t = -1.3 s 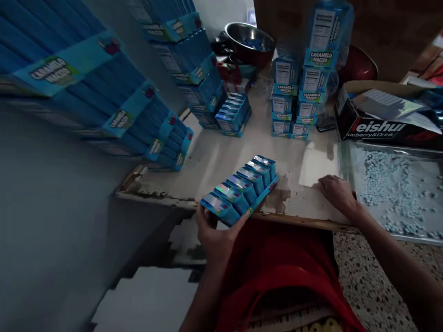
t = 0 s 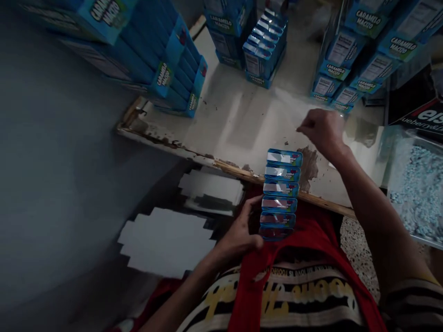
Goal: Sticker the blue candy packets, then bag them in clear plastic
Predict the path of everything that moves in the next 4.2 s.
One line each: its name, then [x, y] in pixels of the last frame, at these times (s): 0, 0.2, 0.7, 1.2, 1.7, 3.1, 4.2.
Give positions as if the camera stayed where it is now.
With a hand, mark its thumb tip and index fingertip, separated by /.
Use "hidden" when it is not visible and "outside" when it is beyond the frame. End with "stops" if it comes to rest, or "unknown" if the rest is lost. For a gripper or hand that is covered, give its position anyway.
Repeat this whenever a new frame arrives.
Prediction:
clear plastic bag: [292, 113] [270, 123] [277, 136] [283, 150] [281, 126] [278, 132] [274, 126]
left hand: [265, 239]/[265, 200] [244, 159]/[235, 147] [271, 134]/[265, 139] [265, 155]/[265, 157] [257, 150]/[259, 153] [272, 138]/[272, 144] [257, 168]/[250, 165]
right hand: [299, 127]/[302, 127] [281, 134]/[281, 132] [280, 139]/[289, 139] [296, 160]/[297, 162] [301, 157]/[299, 158] [292, 143]/[291, 140] [296, 170]/[290, 165]

